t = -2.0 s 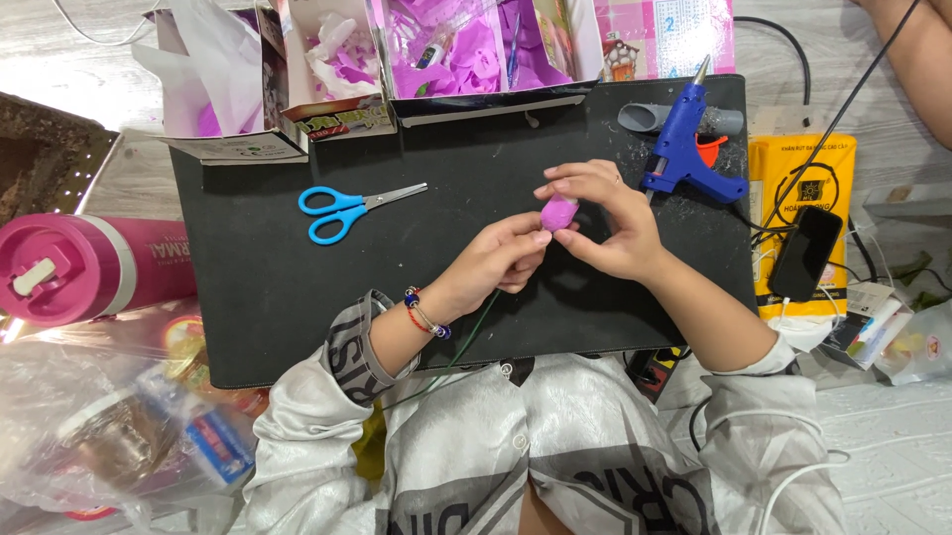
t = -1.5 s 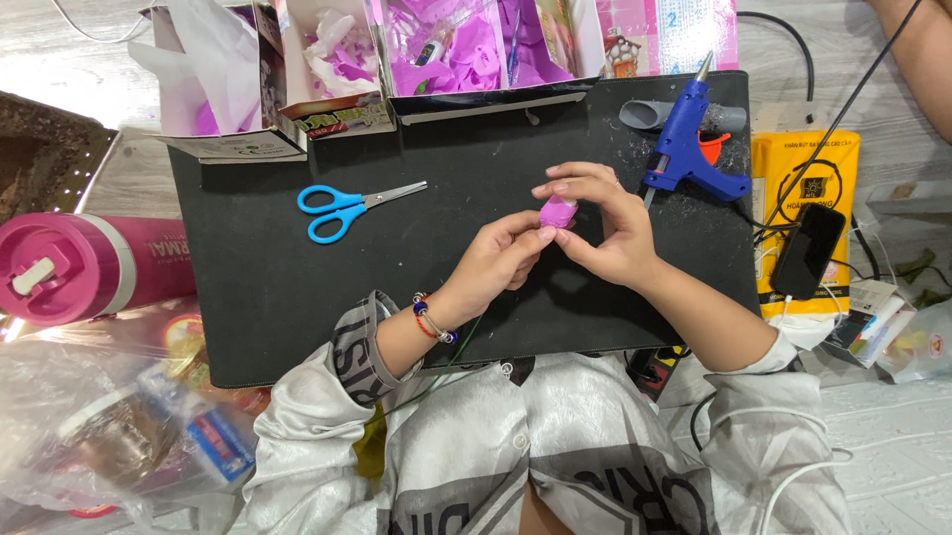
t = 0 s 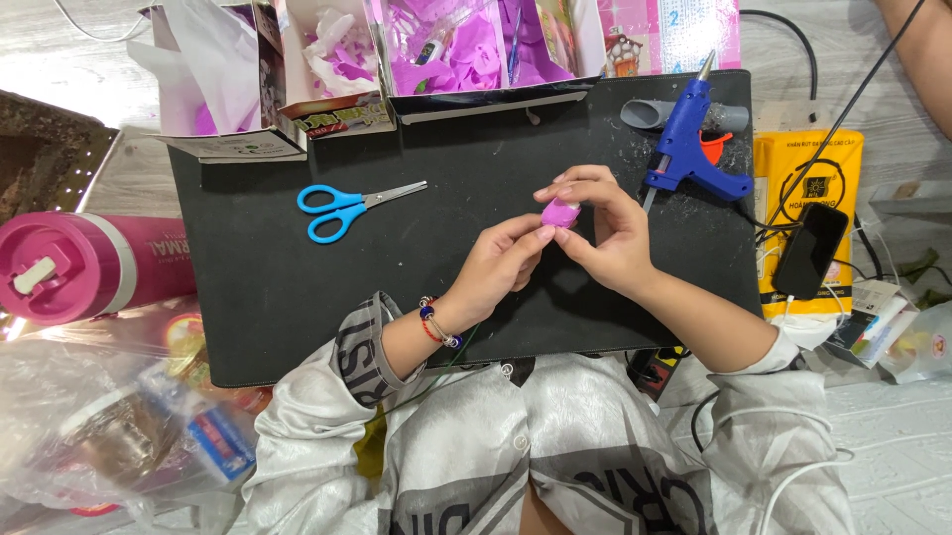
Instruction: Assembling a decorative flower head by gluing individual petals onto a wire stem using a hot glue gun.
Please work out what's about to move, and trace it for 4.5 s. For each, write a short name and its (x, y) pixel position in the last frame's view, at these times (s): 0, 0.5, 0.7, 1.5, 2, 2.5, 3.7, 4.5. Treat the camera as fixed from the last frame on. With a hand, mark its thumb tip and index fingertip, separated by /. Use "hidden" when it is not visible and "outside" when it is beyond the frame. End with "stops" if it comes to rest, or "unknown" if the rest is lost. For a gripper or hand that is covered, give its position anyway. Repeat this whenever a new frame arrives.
pink and white flower bud on green wire stem: (559, 213) (558, 212) (558, 211) (562, 209) (559, 202) (556, 194) (540, 172) (540, 173)
left hand: (547, 228)/(563, 219) (545, 228)/(562, 214) (545, 228)/(559, 210) (539, 230)/(551, 201) (539, 227)/(549, 193) (531, 222)/(543, 188) (520, 200)/(524, 171) (521, 202)/(526, 169)
right hand: (545, 229)/(552, 196) (544, 228)/(550, 197) (546, 227)/(552, 197) (551, 233)/(559, 192) (551, 209)/(560, 184) (588, 176)/(579, 175) (593, 190)/(599, 199) (571, 186)/(570, 188)

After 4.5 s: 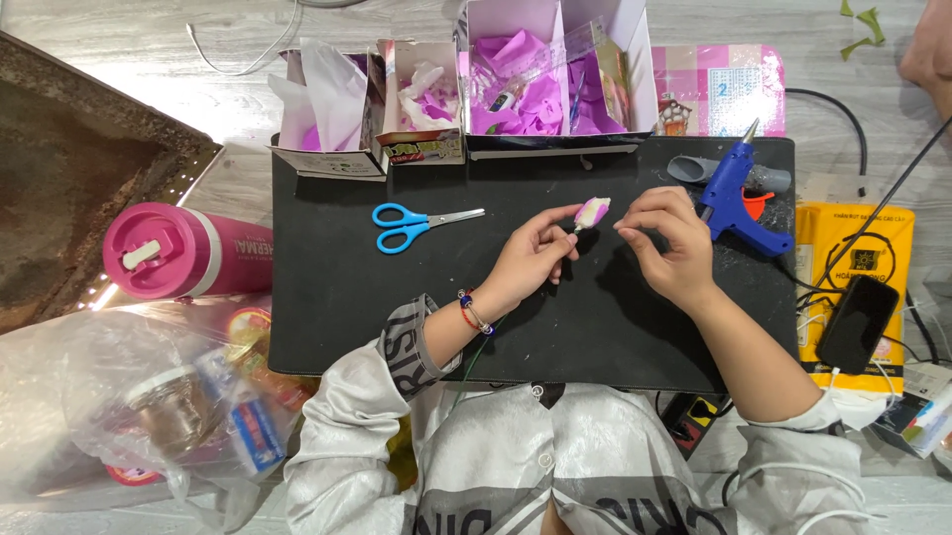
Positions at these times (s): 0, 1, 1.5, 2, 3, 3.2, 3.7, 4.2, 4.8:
pink and white flower bud on green wire stem: (591, 214) (589, 213) (571, 216) (577, 219) (584, 222) (584, 231) (601, 248) (624, 229) (593, 245)
left hand: (571, 237)/(577, 210) (566, 238)/(575, 211) (562, 241)/(569, 213) (572, 248)/(579, 218) (580, 248)/(586, 209) (580, 254)/(580, 215) (592, 272)/(598, 237) (577, 284)/(588, 241) (363, 167)/(370, 214)
right hand: (619, 225)/(618, 226) (600, 239)/(605, 235) (626, 234)/(616, 234) (632, 266)/(641, 267) (873, 349)/(920, 239) (818, 324)/(775, 302) (639, 250)/(638, 208) (626, 238)/(628, 204) (589, 254)/(587, 229)

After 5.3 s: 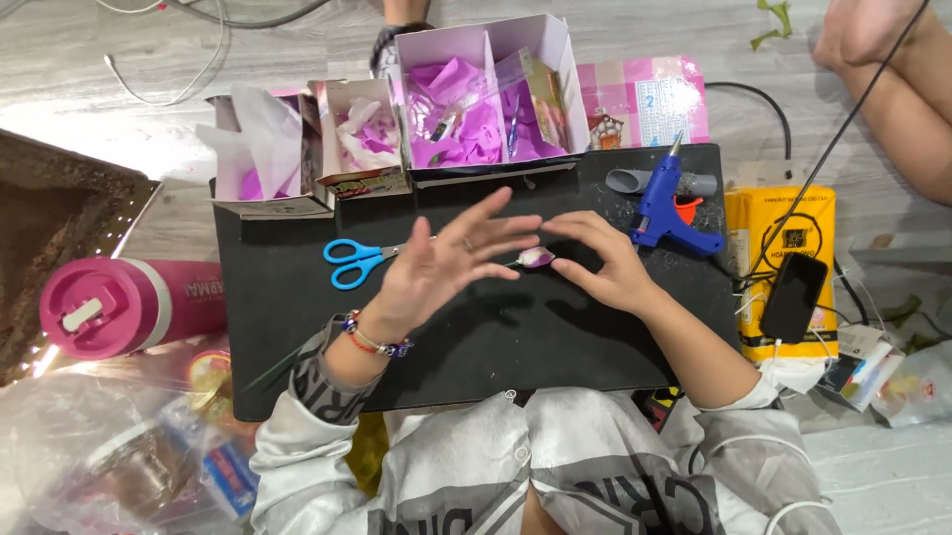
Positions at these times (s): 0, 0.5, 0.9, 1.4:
left hand: (414, 217)/(508, 189) (555, 247)/(608, 269) (506, 232)/(529, 250) (532, 280)/(569, 247)
right hand: (554, 264)/(546, 230) (583, 263)/(572, 262) (548, 260)/(530, 217) (608, 286)/(540, 278)

